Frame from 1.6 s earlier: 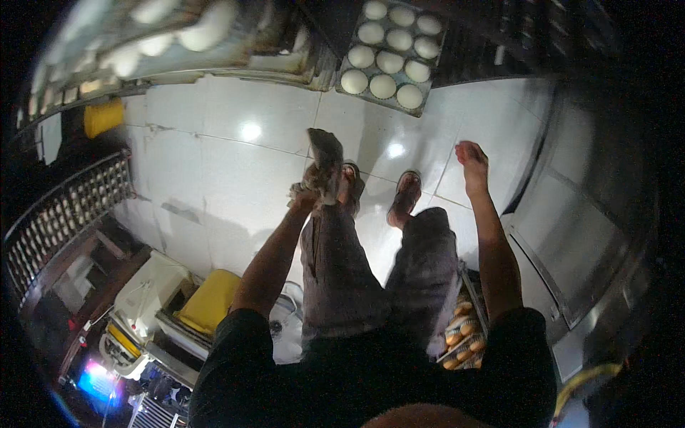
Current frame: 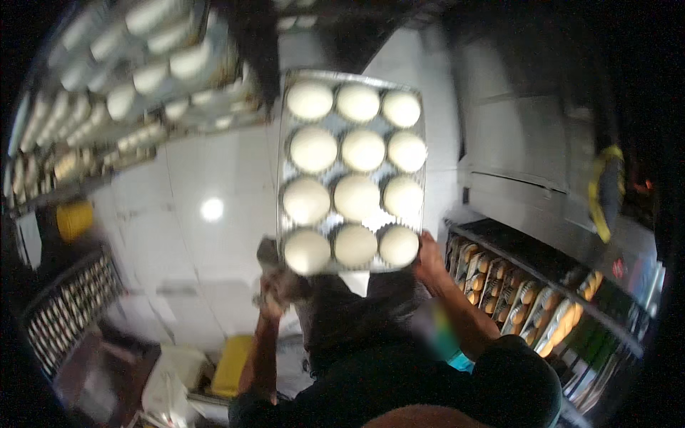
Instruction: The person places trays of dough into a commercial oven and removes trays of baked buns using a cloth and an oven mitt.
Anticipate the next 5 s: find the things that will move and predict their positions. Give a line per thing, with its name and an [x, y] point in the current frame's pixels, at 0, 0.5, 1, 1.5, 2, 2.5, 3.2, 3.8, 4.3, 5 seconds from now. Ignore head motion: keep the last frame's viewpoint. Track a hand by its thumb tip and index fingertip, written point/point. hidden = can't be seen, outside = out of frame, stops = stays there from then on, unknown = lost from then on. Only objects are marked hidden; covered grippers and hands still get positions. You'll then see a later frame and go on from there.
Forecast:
beige cloth: [278, 278] [311, 292] [519, 22] outside outside hidden [453, 86] [182, 224] hidden outside
silver tray of dough buns: [353, 174] [632, 205] hidden hidden outside hidden hidden hidden hidden hidden
left hand: [261, 289]/[273, 275] [309, 268]/[319, 242] outside/[516, 10] outside outside unknown
right hand: [422, 232]/[412, 230] [545, 274]/[538, 270] [610, 138]/[604, 132] [585, 51]/[586, 49] [555, 22]/[554, 25] [565, 17]/[567, 20] unknown

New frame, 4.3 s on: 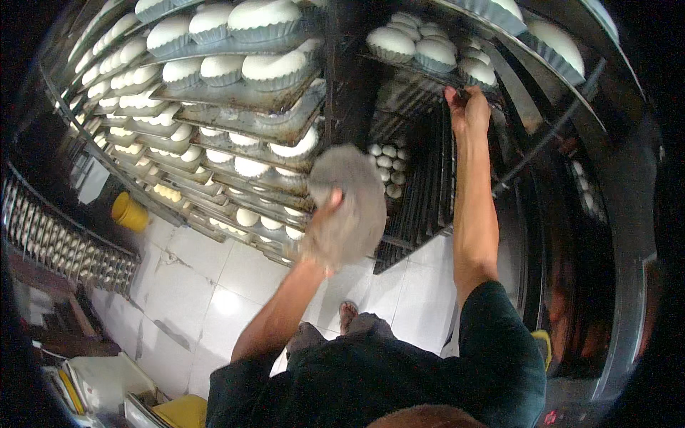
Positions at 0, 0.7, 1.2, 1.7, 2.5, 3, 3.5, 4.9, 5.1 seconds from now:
beige cloth: [345, 209] [238, 349] [305, 427] [500, 314] [552, 240] [566, 245] [562, 245] [214, 401] outside
worn metal tray of dough buns: [431, 51] outside [475, 411] [574, 317] [584, 255] [582, 250] [601, 244] hidden hidden
rusty dark tray of dough buns: [519, 30] hidden hidden hidden hidden hidden hidden [490, 308] [453, 388]
left hand: [330, 192]/[358, 189] [232, 332]/[262, 312] [310, 427]/[352, 412] [511, 327]/[516, 321] [563, 231]/[566, 236] [569, 243]/[573, 236] [561, 250]/[563, 244] [187, 384]/[221, 360] outside/[255, 420]
right hand: [468, 86]/[464, 84] outside outside [541, 382]/[549, 369] [568, 303]/[572, 305] [573, 290]/[573, 299] [585, 252]/[585, 249] unknown

